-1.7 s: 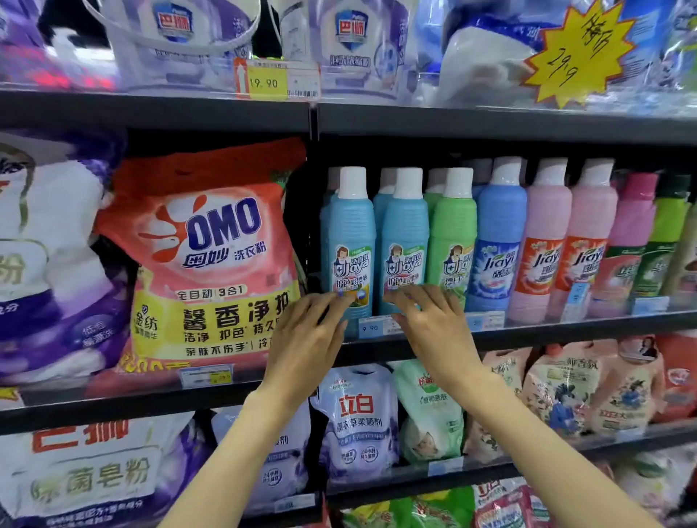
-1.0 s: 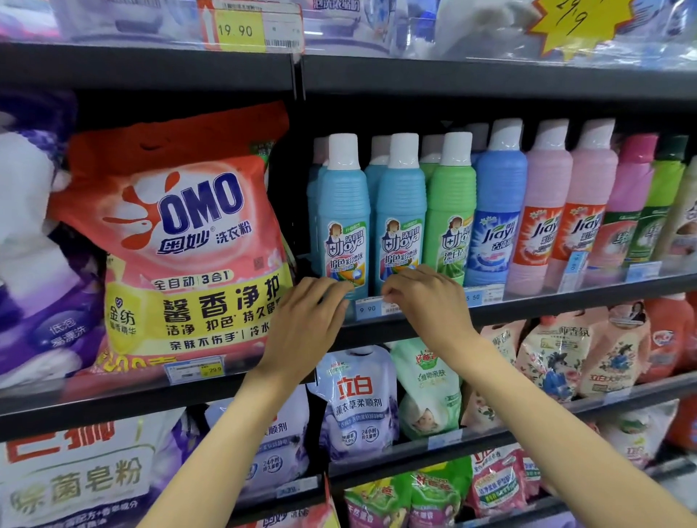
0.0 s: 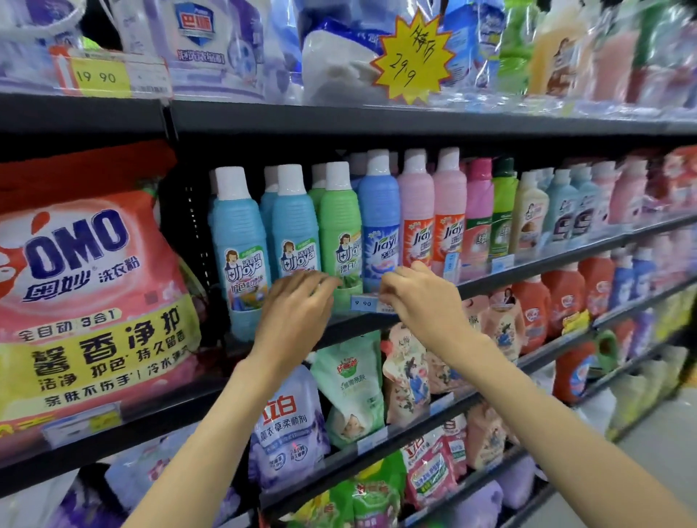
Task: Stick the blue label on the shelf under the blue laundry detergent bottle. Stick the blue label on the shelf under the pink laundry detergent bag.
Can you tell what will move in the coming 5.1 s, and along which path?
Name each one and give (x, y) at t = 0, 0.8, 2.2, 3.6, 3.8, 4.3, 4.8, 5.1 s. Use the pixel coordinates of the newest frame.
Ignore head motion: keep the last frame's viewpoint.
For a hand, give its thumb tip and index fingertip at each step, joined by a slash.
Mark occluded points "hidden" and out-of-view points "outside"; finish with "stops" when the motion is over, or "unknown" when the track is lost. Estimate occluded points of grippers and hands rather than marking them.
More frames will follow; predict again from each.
blue 9.90 price label: (372, 305) outside outside outside outside outside outside outside
left hand: (324, 294)/(332, 282) outside outside outside outside outside outside outside
right hand: (380, 297)/(387, 294) outside outside outside outside outside outside outside

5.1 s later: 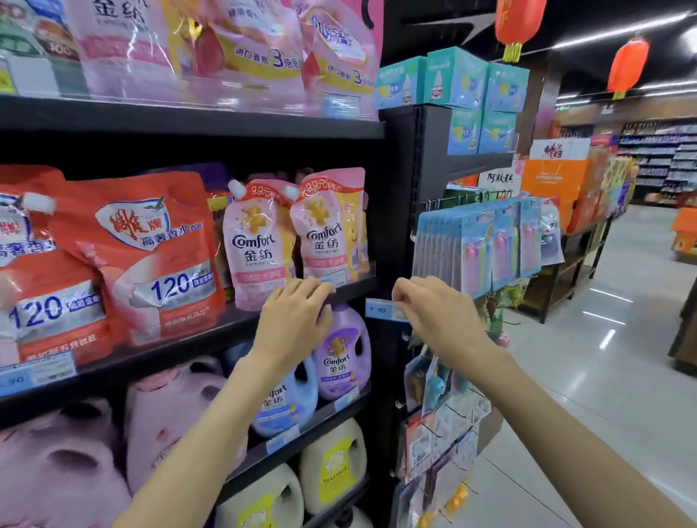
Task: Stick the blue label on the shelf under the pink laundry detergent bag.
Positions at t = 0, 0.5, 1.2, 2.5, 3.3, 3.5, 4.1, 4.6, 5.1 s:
blue 9.90 price label: (387, 310) (361, 282) (348, 266) (352, 260) (333, 263) (330, 268) (327, 270) stops
blue 14.80 price label: (333, 279) (333, 279) (333, 279) (326, 270) (319, 292) (315, 305) stops
left hand: (322, 307)/(326, 292) (315, 282)/(318, 271) (316, 285)/(312, 275) (308, 265)/(311, 266) (318, 268)/(311, 260) (320, 271)/(313, 263) (318, 272)/(311, 275) stops
right hand: (397, 301)/(399, 301) (367, 275)/(371, 269) (358, 259)/(355, 252) (366, 251)/(360, 244) (343, 254)/(341, 251) (342, 259)/(337, 255) (337, 269)/(337, 262) (344, 265)/(333, 260) (350, 271)/(335, 262)

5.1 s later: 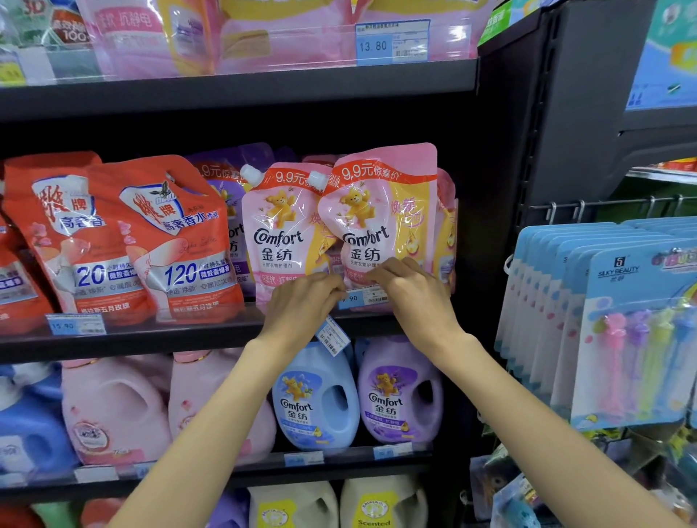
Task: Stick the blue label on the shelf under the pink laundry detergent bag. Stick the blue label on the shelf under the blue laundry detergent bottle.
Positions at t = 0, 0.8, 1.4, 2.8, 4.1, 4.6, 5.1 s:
blue 14.80 price label: (332, 336) (334, 346) (335, 309) outside hidden hidden hidden
left hand: (342, 289)/(339, 293) (342, 300)/(347, 298) (322, 278)/(325, 275) outside unknown
right hand: (395, 298)/(372, 281) (402, 313)/(377, 294) (331, 310)/(343, 296) outside unknown

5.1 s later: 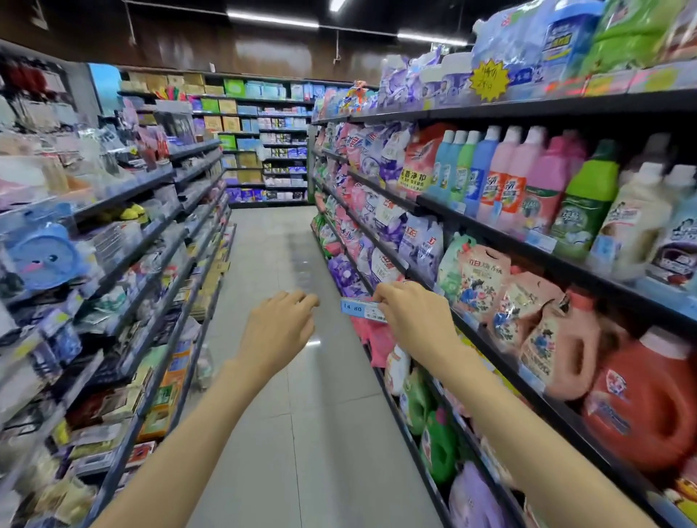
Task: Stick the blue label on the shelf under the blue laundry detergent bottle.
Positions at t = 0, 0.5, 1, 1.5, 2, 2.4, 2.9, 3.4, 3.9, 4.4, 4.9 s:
blue 14.80 price label: (364, 310) (359, 261) (335, 217) (354, 210) (379, 193) (404, 190) (417, 179) (419, 181) (418, 183) stops
left hand: (307, 316)/(312, 307) (323, 262)/(324, 258) (315, 221)/(316, 218) (339, 213)/(340, 210) (373, 195)/(375, 190) (404, 197)/(406, 191) (420, 183)/(423, 182) (425, 185)/(427, 185) stops
right hand: (380, 299)/(378, 297) (374, 258)/(370, 256) (344, 214)/(345, 214) (363, 209)/(362, 210) (388, 193)/(389, 194) (414, 192)/(415, 194) (429, 182)/(429, 182) (433, 187)/(433, 181) (433, 189)/(431, 185) (436, 193)/(432, 189) (436, 198)/(433, 192)

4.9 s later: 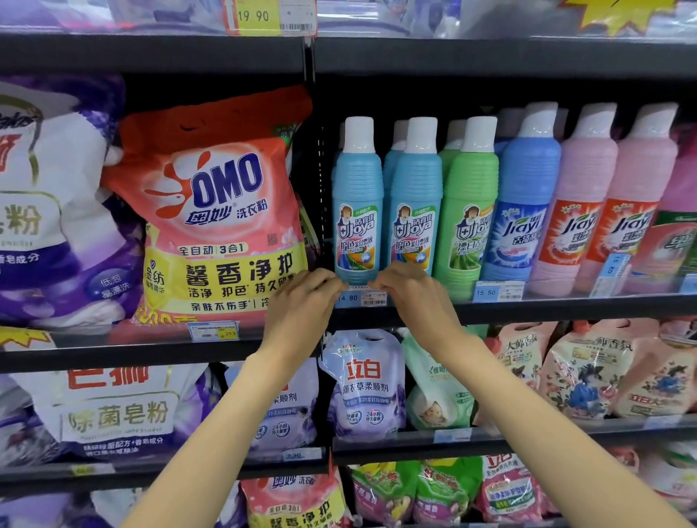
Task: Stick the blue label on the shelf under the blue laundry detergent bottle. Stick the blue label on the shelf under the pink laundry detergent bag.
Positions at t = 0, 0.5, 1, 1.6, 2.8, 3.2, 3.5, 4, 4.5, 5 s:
left hand: (332, 292)/(338, 288) (340, 306)/(351, 286) (505, 373)/(510, 361) outside outside outside outside outside outside outside
right hand: (392, 294)/(378, 287) (409, 319)/(398, 286) (604, 392)/(597, 350) outside outside outside unknown

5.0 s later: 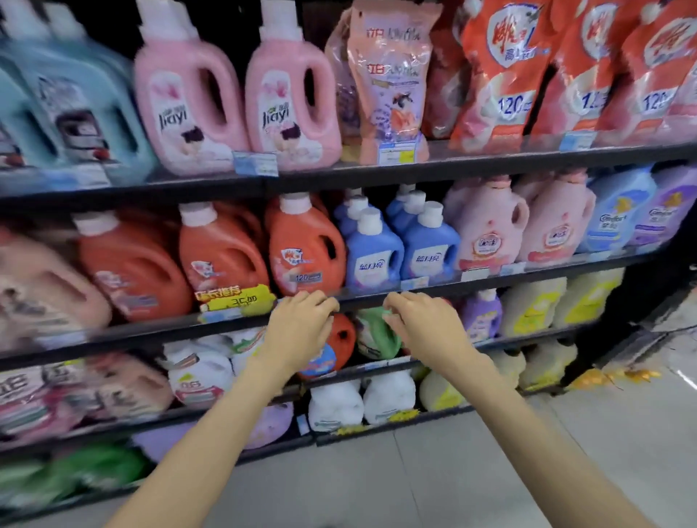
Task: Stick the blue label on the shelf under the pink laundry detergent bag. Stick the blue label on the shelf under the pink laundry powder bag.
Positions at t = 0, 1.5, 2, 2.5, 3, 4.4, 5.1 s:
left hand: (328, 323)/(331, 315) outside outside outside outside outside unknown
right hand: (385, 317)/(391, 309) outside outside outside outside outside unknown

